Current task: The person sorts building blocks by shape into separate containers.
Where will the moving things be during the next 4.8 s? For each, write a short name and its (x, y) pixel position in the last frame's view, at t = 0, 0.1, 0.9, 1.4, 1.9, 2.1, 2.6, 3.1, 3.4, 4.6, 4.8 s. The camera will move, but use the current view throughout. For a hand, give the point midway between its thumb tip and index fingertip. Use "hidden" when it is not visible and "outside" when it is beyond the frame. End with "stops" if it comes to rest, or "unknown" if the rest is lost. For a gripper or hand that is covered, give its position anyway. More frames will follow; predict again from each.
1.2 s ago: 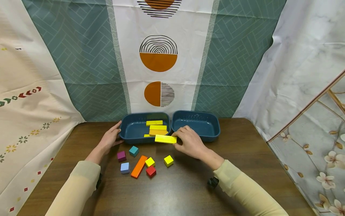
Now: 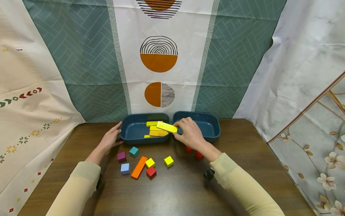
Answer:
long yellow block: (167, 127) (166, 126) (162, 118) (160, 117) (161, 116) (161, 116) (160, 117) (159, 119) (158, 119) (159, 126) (159, 126)
right hand: (172, 131) (172, 129) (167, 122) (165, 121) (165, 120) (165, 121) (164, 121) (162, 123) (161, 123) (159, 121) (159, 121)

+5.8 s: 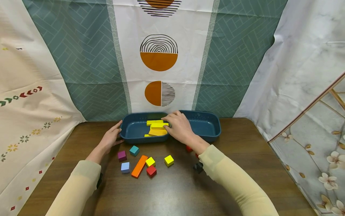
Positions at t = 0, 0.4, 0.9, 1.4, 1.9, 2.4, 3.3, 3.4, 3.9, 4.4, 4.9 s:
right hand: (161, 123) (158, 129) (151, 138) (144, 149) (141, 156) (136, 165) (135, 171) (135, 171) (135, 171) (135, 171) (132, 171)

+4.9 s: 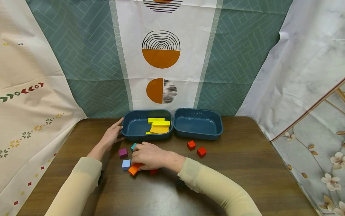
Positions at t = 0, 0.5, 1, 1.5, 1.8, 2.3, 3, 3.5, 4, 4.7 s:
long orange block: (138, 165) (139, 162) (141, 157) (144, 152) (146, 149) (151, 136) (158, 120) stops
right hand: (133, 169) (133, 165) (137, 160) (139, 156) (141, 151) (147, 138) (155, 122) (154, 118) stops

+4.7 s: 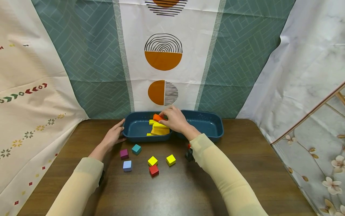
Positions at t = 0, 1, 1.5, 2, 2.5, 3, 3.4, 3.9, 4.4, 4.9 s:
long orange block: (161, 119) (160, 129) stops
right hand: (157, 120) (158, 117) (159, 117) (163, 116) (166, 115) (173, 115) (183, 113) (199, 109) (213, 111) (221, 116)

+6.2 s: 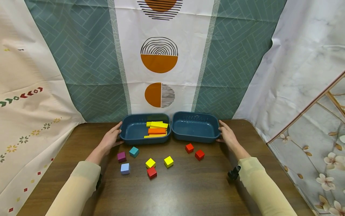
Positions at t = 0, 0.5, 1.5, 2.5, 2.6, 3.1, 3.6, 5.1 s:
left hand: (119, 126) (119, 126) (100, 119) (108, 143) (109, 146) (111, 152) (113, 153) (120, 153)

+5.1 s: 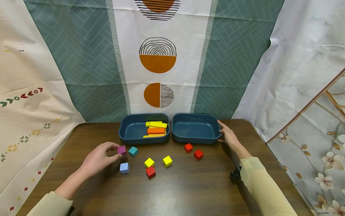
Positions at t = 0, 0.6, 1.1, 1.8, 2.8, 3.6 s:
purple cube: (122, 150) (139, 140) (154, 135) (168, 128) (181, 125) (185, 132)
left hand: (119, 152) (136, 142) (151, 137) (166, 130) (179, 127) (177, 125)

